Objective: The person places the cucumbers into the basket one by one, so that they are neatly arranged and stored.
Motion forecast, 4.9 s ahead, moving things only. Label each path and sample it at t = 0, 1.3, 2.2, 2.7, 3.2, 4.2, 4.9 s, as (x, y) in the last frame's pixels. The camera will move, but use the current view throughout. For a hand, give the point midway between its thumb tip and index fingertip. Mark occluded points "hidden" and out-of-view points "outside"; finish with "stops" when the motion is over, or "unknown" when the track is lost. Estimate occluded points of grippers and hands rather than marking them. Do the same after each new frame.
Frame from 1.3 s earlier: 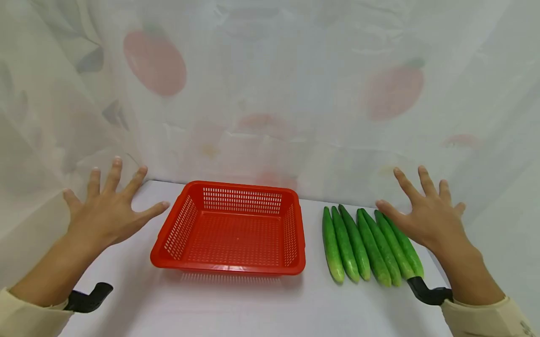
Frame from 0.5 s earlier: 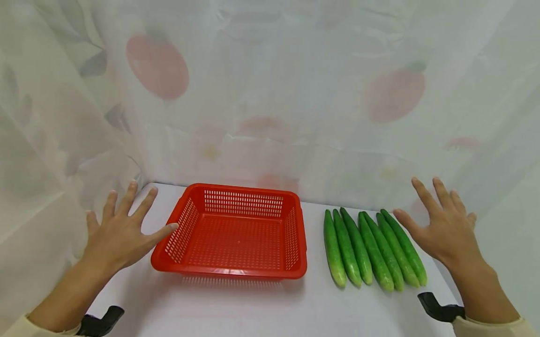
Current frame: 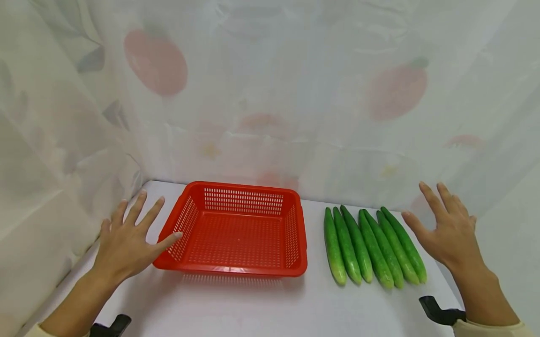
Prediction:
green cucumber: (406, 242) (406, 242) (406, 242) (406, 242) (406, 242) (407, 242) (421, 237)
left hand: (162, 217) (173, 242) stops
right hand: (411, 199) (422, 219) (429, 236) (429, 248) (422, 255) (424, 260) (442, 257)

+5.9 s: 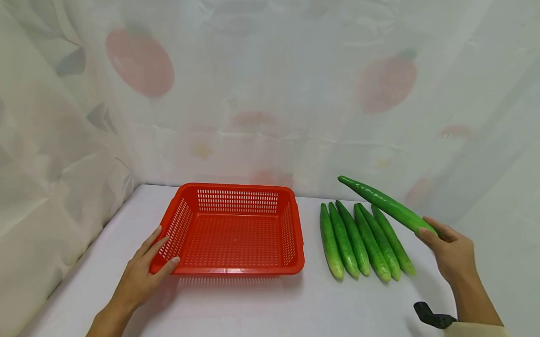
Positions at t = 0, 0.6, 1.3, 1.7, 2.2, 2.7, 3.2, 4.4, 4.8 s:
green cucumber: (389, 206) (366, 204) (334, 207) (315, 210) (293, 214) (271, 224) (251, 236) (236, 255) (234, 256)
right hand: (419, 225) (398, 222) (368, 219) (349, 219) (326, 220) (301, 227) (278, 234) (248, 251) (250, 252)

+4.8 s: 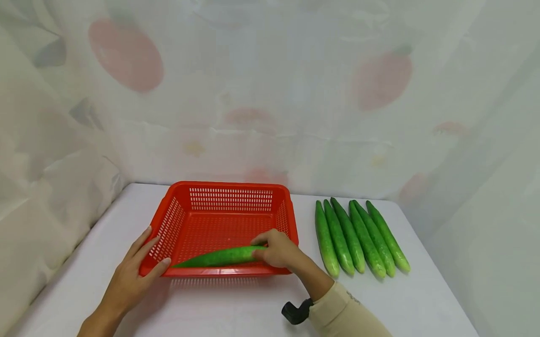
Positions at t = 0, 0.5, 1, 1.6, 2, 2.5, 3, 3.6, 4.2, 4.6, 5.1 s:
right hand: (244, 252) (244, 251) (249, 239) (280, 236) (316, 231) (379, 218) (403, 219) (412, 226) (403, 239) (400, 244) (395, 249)

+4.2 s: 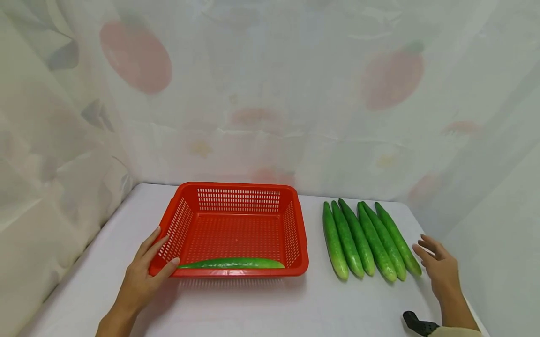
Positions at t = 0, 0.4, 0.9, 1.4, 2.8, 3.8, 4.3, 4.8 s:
green cucumber: (398, 238) (398, 238) (396, 237) (399, 236) (399, 212) (359, 205) (329, 204) (299, 207)
right hand: (414, 241) (410, 246) (406, 252) (414, 252) (417, 231) (388, 222) (360, 217) (330, 218)

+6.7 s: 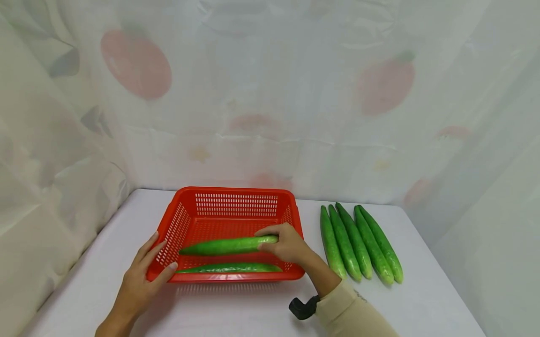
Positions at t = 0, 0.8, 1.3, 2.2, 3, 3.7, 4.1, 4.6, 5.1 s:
right hand: (249, 243) (248, 253) (246, 244) (298, 228) (363, 224) (400, 228) (402, 235) (396, 244) (388, 251)

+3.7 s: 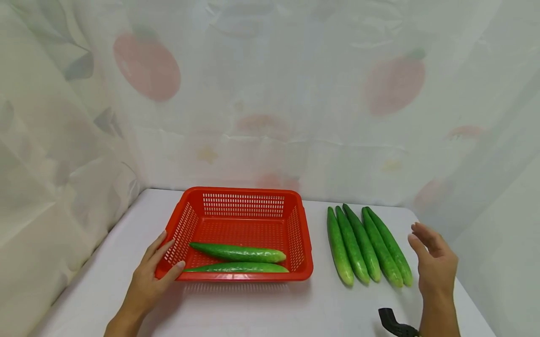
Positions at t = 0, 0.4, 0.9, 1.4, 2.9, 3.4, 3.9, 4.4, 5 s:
green cucumber: (392, 244) (392, 244) (392, 244) (390, 243) (394, 242) (392, 234) (390, 227) (383, 222) (366, 217)
right hand: (409, 231) (412, 238) (405, 247) (397, 254) (410, 255) (409, 252) (402, 242) (394, 235) (376, 228)

